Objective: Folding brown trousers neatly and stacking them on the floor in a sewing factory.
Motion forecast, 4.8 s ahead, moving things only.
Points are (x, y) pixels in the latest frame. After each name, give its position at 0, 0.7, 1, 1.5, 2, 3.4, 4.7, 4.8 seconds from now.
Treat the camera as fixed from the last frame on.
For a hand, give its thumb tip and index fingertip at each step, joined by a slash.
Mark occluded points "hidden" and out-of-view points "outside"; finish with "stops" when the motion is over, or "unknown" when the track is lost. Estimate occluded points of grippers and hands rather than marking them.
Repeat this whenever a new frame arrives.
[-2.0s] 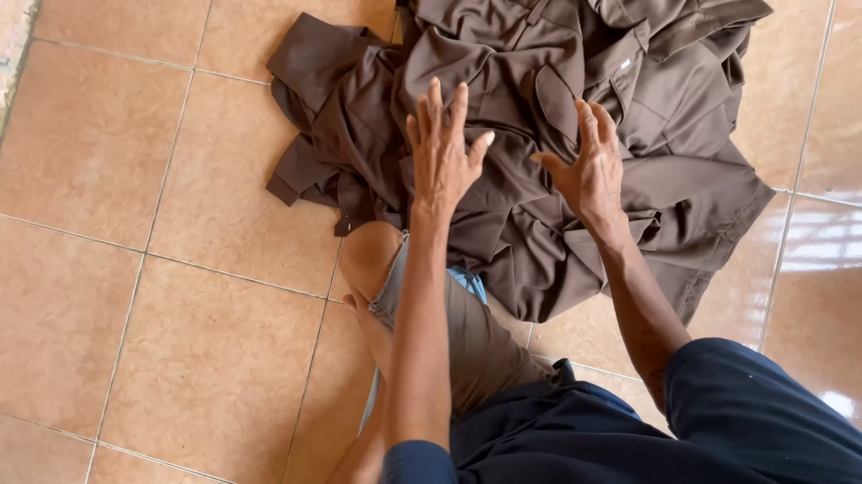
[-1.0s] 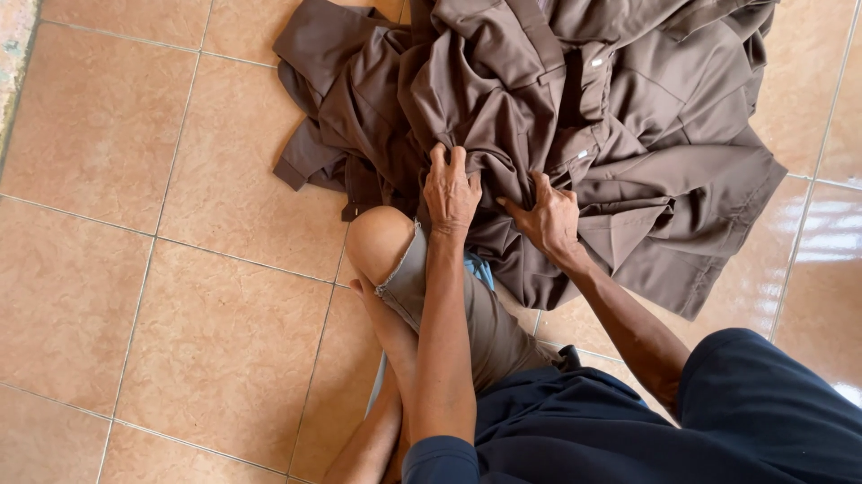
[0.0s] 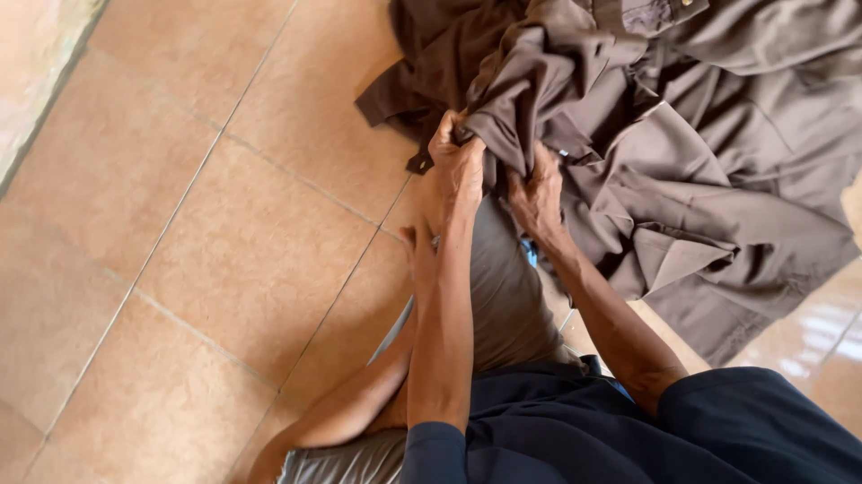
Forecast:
brown trousers: (559, 87) (222, 268) (105, 424) (238, 378) (240, 409) (287, 352) (254, 345) (260, 346)
left hand: (486, 128)/(474, 138) (167, 330)/(124, 339) (154, 473)/(135, 471) (306, 419)/(268, 427) (300, 419)/(261, 451) (295, 409)/(257, 447) (258, 418)/(229, 410) (281, 373)/(237, 371)
right hand: (507, 170)/(516, 142) (261, 276)/(200, 253) (100, 466)/(47, 448) (291, 354)/(290, 338) (340, 464)/(329, 451) (359, 372)/(375, 347) (278, 345)/(300, 361) (274, 322)/(295, 361)

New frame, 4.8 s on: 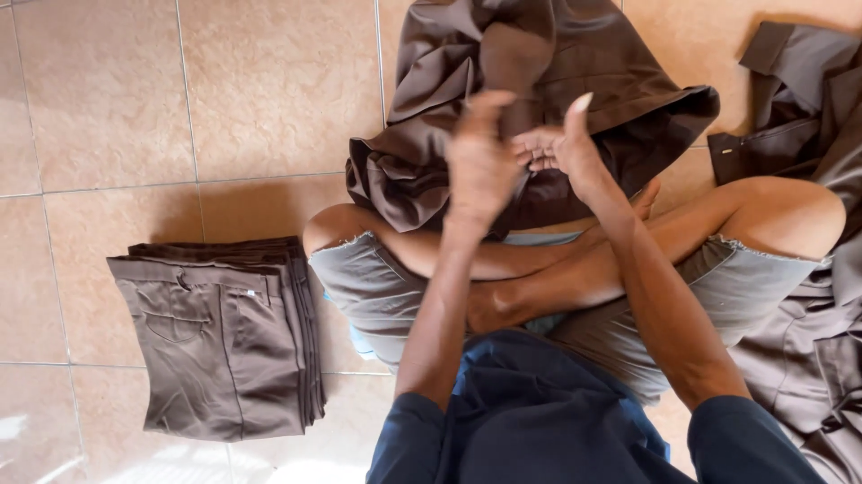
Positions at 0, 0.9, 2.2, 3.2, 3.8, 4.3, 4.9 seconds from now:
brown trousers: (525, 94) (531, 93) (533, 102) (467, 118) (469, 117) (493, 127) (508, 148)
left hand: (521, 145)/(512, 98) (473, 168)/(471, 158) (571, 174)/(576, 132) (313, 24)/(319, 21) (340, 59)/(353, 73) (521, 133)/(514, 121) (586, 193)/(585, 169)
right hand: (582, 99)/(513, 139) (595, 103)/(612, 91) (578, 174)/(580, 154) (579, 196)/(583, 137) (567, 176)/(559, 170) (564, 237)/(574, 202) (590, 238)/(580, 232)

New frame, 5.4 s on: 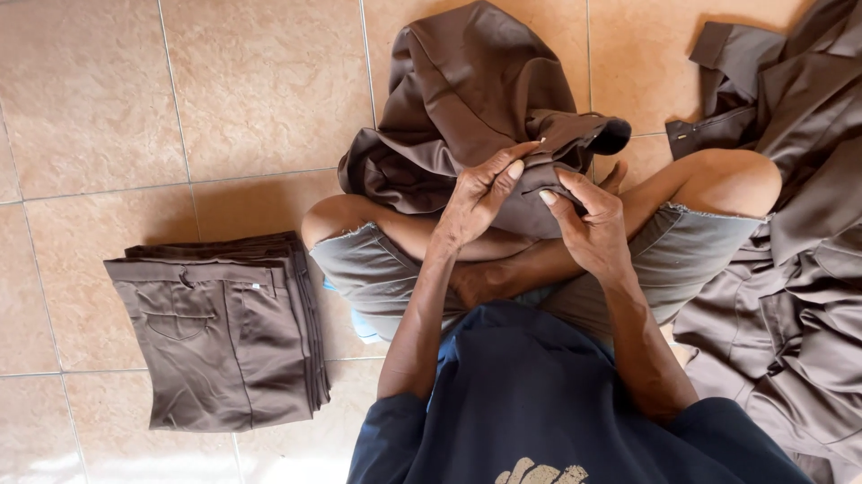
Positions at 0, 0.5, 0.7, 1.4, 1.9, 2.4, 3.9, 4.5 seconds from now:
brown trousers: (478, 114) (455, 110) (444, 104) (462, 56) (475, 73) (473, 77) (468, 81) (465, 86)
left hand: (520, 166)/(538, 146) (507, 144)/(500, 129) (555, 110)/(551, 98) (321, 142)/(324, 152) (266, 163)/(253, 167) (275, 170)/(267, 172) (247, 175)/(264, 186) (254, 172)/(253, 180)
right hand: (546, 195)/(541, 173) (555, 196)/(577, 164) (419, 238)/(424, 202) (630, 120)/(636, 120) (638, 134)/(643, 124) (551, 136)/(545, 99) (646, 103)/(655, 104) (573, 83)/(574, 63)

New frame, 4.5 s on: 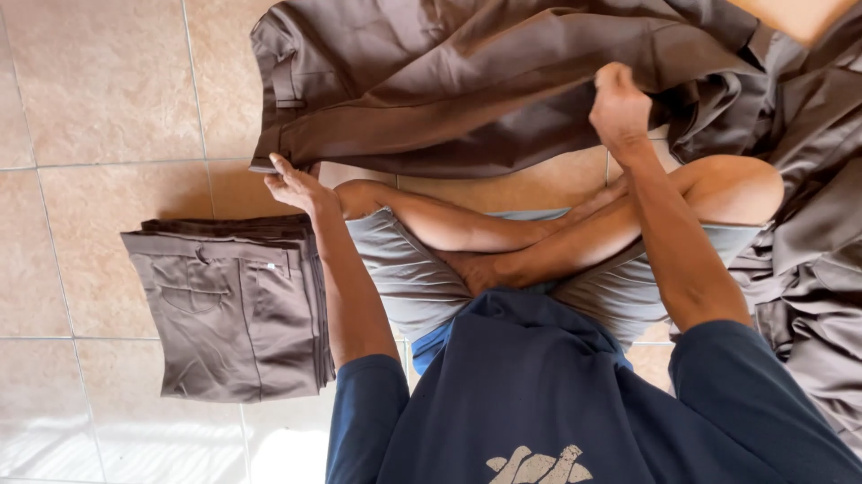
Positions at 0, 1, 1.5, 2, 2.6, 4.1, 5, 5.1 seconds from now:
brown trousers: (492, 81) (486, 80) (487, 89) (488, 94) (475, 93) (487, 72) (410, 64) (404, 57)
left hand: (271, 157)/(268, 164) (272, 160)/(273, 165) (263, 159)/(264, 165) (260, 152)/(258, 159) (261, 158)/(260, 164) (509, 120)/(505, 103) (288, 79)/(291, 61) (278, 66)/(285, 48)
right hand: (603, 83)/(606, 63) (567, 133)/(562, 123) (545, 149)/(550, 144) (574, 166)/(572, 155) (430, 157)/(428, 158) (536, 106)/(528, 107) (600, 77)/(598, 78) (629, 43)/(620, 47)

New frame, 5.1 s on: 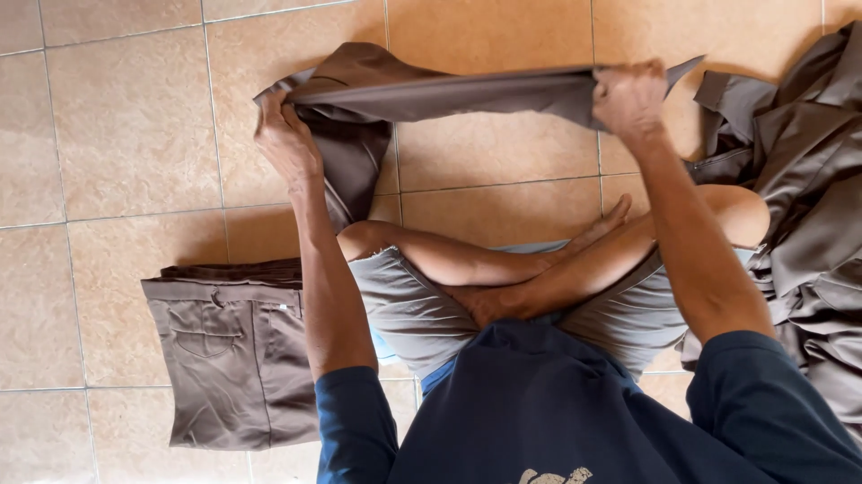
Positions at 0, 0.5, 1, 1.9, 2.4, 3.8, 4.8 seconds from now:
brown trousers: (397, 97) (454, 106) (458, 121) (450, 112) (439, 119) (423, 128) (436, 140)
left hand: (282, 110)/(288, 94) (315, 182)/(322, 174) (415, 193)/(404, 169) (386, 143)/(382, 151) (465, 180)/(459, 148) (328, 149)/(316, 125) (309, 165)/(239, 165)
right hand: (608, 76)/(600, 79) (602, 146)/(612, 150) (594, 153)/(595, 153) (514, 129)/(509, 116) (611, 131)/(611, 115) (565, 151)/(591, 130) (586, 173)/(613, 176)

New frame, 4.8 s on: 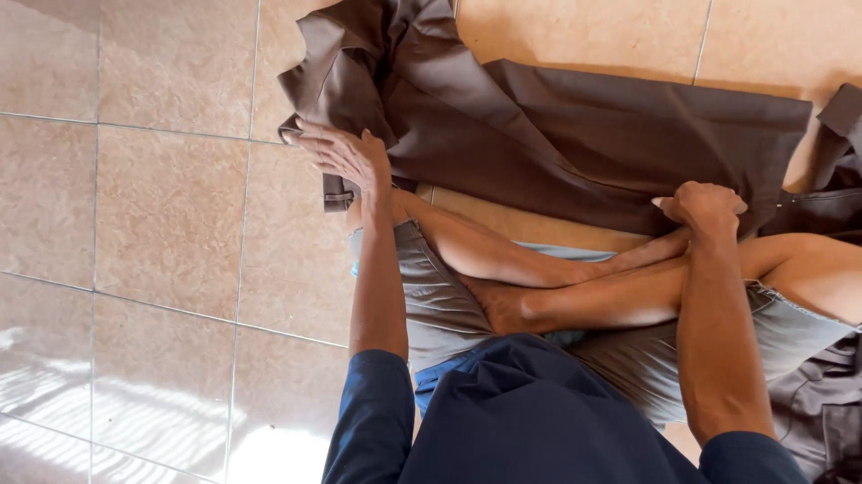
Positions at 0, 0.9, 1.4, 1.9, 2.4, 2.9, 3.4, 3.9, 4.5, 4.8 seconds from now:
brown trousers: (505, 134) (487, 104) (482, 100) (496, 91) (499, 107) (505, 100) (488, 89) (479, 91) (468, 94) (483, 103)
left hand: (364, 136)/(295, 124) (428, 131)/(425, 108) (431, 132)/(428, 103) (438, 110)/(432, 81) (476, 91)/(482, 65) (509, 98)/(484, 61) (476, 113)/(440, 77) (503, 135)/(467, 98) (294, 126)/(286, 141) (404, 106)/(402, 84)
right hand: (662, 200)/(692, 210) (727, 111)/(740, 93) (766, 73)/(746, 70) (759, 76)/(808, 47) (739, 138)/(782, 121) (703, 154)/(772, 136) (689, 127)/(724, 91) (672, 120)/(705, 76) (598, 150)/(633, 106) (600, 151)/(636, 110)

